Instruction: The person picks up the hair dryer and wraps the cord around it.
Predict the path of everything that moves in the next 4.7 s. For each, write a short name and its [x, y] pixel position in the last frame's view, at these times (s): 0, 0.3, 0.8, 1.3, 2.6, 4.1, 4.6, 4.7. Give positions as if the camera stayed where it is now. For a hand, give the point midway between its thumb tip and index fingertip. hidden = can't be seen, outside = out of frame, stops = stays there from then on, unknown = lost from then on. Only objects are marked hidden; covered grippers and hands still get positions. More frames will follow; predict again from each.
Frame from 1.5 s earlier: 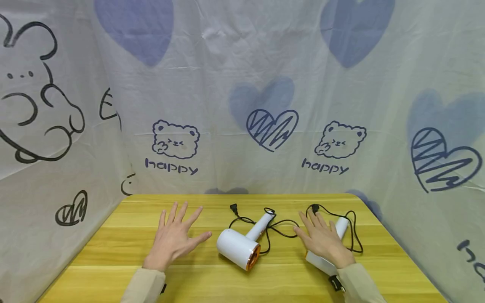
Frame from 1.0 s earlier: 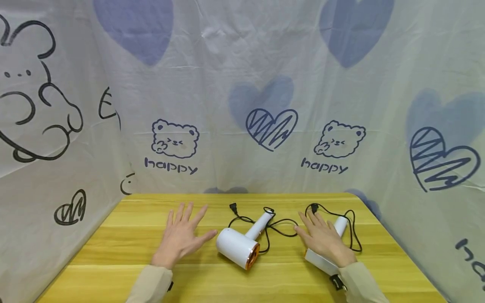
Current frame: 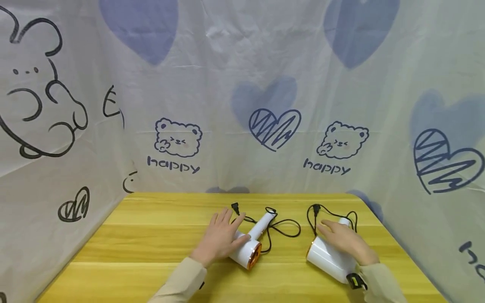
white hair dryer with black cord: [333, 254] [333, 254] [333, 254] [333, 255] [296, 210] [236, 205] [242, 203] [242, 205]
left hand: [245, 220] [260, 224] [302, 243] [317, 249] [290, 216] [221, 199] [226, 195] [229, 197]
right hand: [313, 218] [318, 223] [327, 227] [326, 232] [307, 212] [284, 191] [290, 186] [289, 186]

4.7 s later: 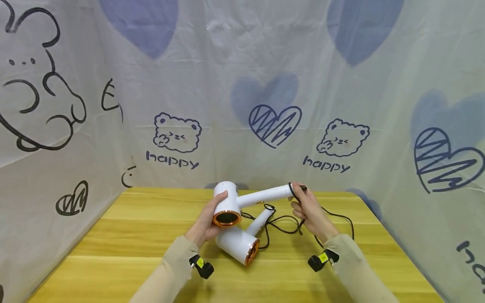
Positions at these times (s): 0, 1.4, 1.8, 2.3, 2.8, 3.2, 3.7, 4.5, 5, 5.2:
white hair dryer with black cord: [241, 202] [231, 201] [231, 198] [232, 205] [233, 204] [232, 201] [234, 198] [232, 195] [234, 198] [236, 202]
left hand: [228, 194] [220, 192] [220, 193] [223, 197] [221, 191] [219, 188] [220, 187] [219, 188] [223, 190] [225, 191]
right hand: [288, 183] [279, 187] [278, 195] [283, 198] [279, 197] [277, 193] [277, 190] [281, 199] [288, 200] [291, 195]

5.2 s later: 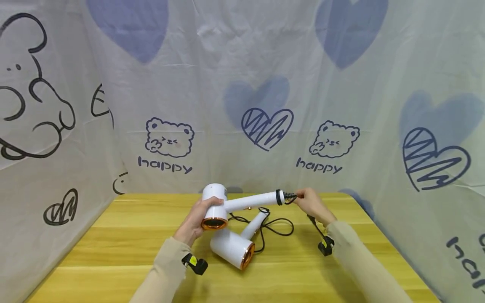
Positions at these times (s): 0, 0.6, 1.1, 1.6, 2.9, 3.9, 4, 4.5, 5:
left hand: [219, 195] [219, 194] [214, 188] [210, 189] [220, 194] [222, 199] [222, 198] [217, 191] [215, 190]
right hand: [285, 197] [279, 189] [277, 188] [276, 188] [286, 206] [279, 193] [279, 193] [275, 196] [277, 200]

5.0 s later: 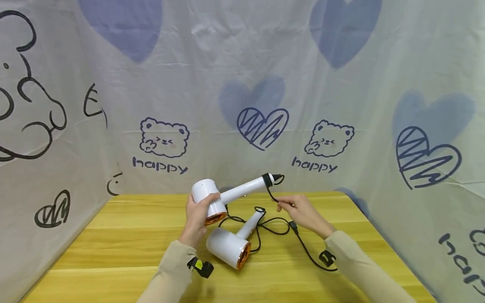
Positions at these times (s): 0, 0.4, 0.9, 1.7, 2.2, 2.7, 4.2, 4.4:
white hair dryer with black cord: [224, 198] [225, 196] [231, 206] [230, 206] [230, 206] [229, 205] [220, 193] [223, 194]
left hand: [210, 190] [212, 189] [222, 195] [218, 193] [217, 194] [216, 194] [208, 187] [210, 188]
right hand: [273, 199] [278, 203] [284, 197] [273, 192] [271, 193] [269, 193] [279, 206] [280, 210]

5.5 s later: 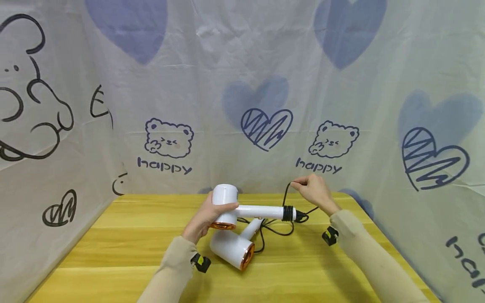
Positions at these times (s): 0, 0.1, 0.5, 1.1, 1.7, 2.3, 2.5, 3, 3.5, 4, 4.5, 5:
white hair dryer with black cord: [239, 210] [239, 210] [234, 205] [231, 197] [230, 192] [230, 190] [230, 191] [238, 197] [240, 209] [238, 211] [233, 205] [226, 194]
left hand: [229, 197] [228, 197] [222, 193] [217, 185] [213, 184] [217, 183] [218, 183] [228, 190] [231, 196] [227, 196] [220, 192] [211, 184]
right hand: [287, 183] [286, 182] [277, 185] [276, 187] [275, 196] [283, 200] [284, 198] [287, 189] [285, 182] [282, 178] [277, 185] [275, 190]

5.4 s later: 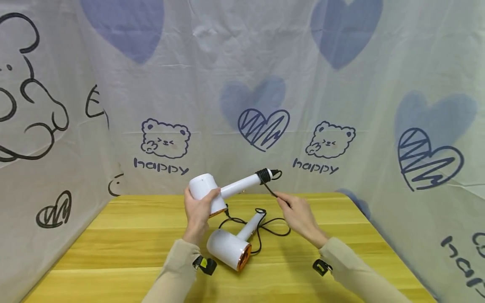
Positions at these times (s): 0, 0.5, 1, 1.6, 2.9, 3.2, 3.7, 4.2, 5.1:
white hair dryer with black cord: [222, 192] [219, 192] [224, 195] [233, 203] [233, 203] [232, 200] [234, 200] [239, 201] [255, 210]
left hand: [206, 184] [204, 185] [211, 187] [223, 193] [220, 191] [217, 187] [219, 190] [224, 191] [244, 198]
right hand: [272, 192] [271, 203] [280, 210] [284, 202] [276, 190] [271, 195] [266, 197] [270, 197] [282, 199]

